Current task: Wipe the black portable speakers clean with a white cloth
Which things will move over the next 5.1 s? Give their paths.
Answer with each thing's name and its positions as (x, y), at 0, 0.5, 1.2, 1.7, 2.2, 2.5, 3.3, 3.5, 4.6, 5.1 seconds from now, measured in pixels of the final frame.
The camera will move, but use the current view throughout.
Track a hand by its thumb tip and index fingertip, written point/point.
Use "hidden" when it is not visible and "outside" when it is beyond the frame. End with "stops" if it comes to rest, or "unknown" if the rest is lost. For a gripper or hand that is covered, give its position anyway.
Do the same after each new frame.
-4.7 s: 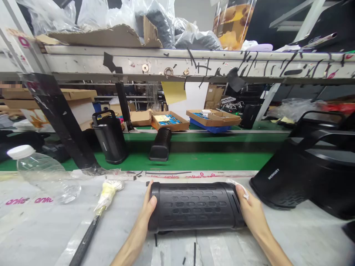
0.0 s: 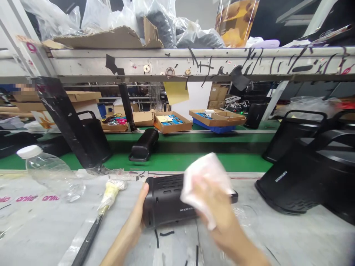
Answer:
black portable speaker: (182, 199) (184, 191) (183, 203) (198, 201) (198, 201) (198, 201) (198, 201) (198, 201) (199, 204) (204, 203)
white cloth: (205, 181) (174, 189) (210, 188) (213, 190) (149, 201) (150, 202) (170, 182) (154, 176) (185, 172) (142, 222)
clear plastic bottle with white cap: (53, 174) (53, 174) (53, 174) (53, 174) (86, 175) (80, 165) (59, 176) stops
left hand: (148, 185)/(156, 186) (145, 177)/(157, 183) (149, 203)/(150, 185) (74, 166)/(31, 168) (95, 179)/(114, 169) (99, 178)/(118, 172) (123, 203)/(103, 173) unknown
right hand: (210, 203)/(200, 187) (181, 203)/(172, 186) (211, 192)/(208, 182) (213, 171)/(211, 180) (163, 172)/(146, 175) (161, 175)/(145, 176) (166, 179)/(163, 183) (154, 185)/(151, 189) (181, 178)/(178, 177) (151, 220)/(149, 231)

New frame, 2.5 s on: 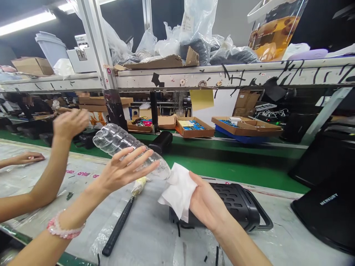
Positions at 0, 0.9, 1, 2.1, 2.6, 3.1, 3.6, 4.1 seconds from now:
black portable speaker: (222, 204) (222, 204) (222, 205) (219, 210) (225, 211) (226, 212) (222, 211) (224, 218)
white cloth: (179, 191) (194, 180) (180, 172) (210, 174) (173, 204) (169, 195) (187, 177) (188, 186)
clear plastic bottle with white cap: (132, 151) (113, 159) stops
left hand: (141, 164)/(155, 162) (154, 189)/(139, 162) unknown
right hand: (188, 171)/(174, 169) (190, 177)/(187, 181) (180, 179)/(176, 183) (206, 178)/(201, 178) (182, 203)/(178, 213) (168, 207)/(157, 202) (185, 177)/(182, 182) (192, 189)/(186, 186)

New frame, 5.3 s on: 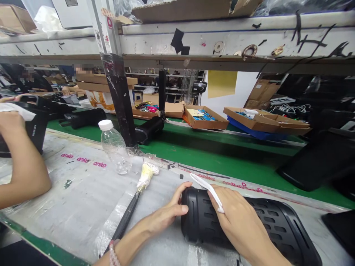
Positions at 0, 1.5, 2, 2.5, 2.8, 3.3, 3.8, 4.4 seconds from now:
black portable speaker: (241, 224) (240, 223) (234, 209) (232, 215) (229, 213) (232, 219) (244, 215) (235, 215)
white cloth: (207, 189) (347, 215) (320, 238) (304, 213) (282, 225) (346, 256) (347, 244) (303, 211)
left hand: (186, 207)/(191, 185) (182, 196)/(185, 183) (178, 175)/(176, 165) (193, 183)/(193, 181) (189, 182)/(189, 178) (189, 182)/(190, 176) (177, 192)/(183, 177) (197, 208)/(186, 171)
right hand: (214, 195)/(205, 192) outside/(341, 219) (340, 219)/(300, 205) (334, 222)/(311, 216) (252, 224)/(257, 199) (347, 241)/(326, 236) (343, 217)/(312, 208) (315, 210)/(291, 200)

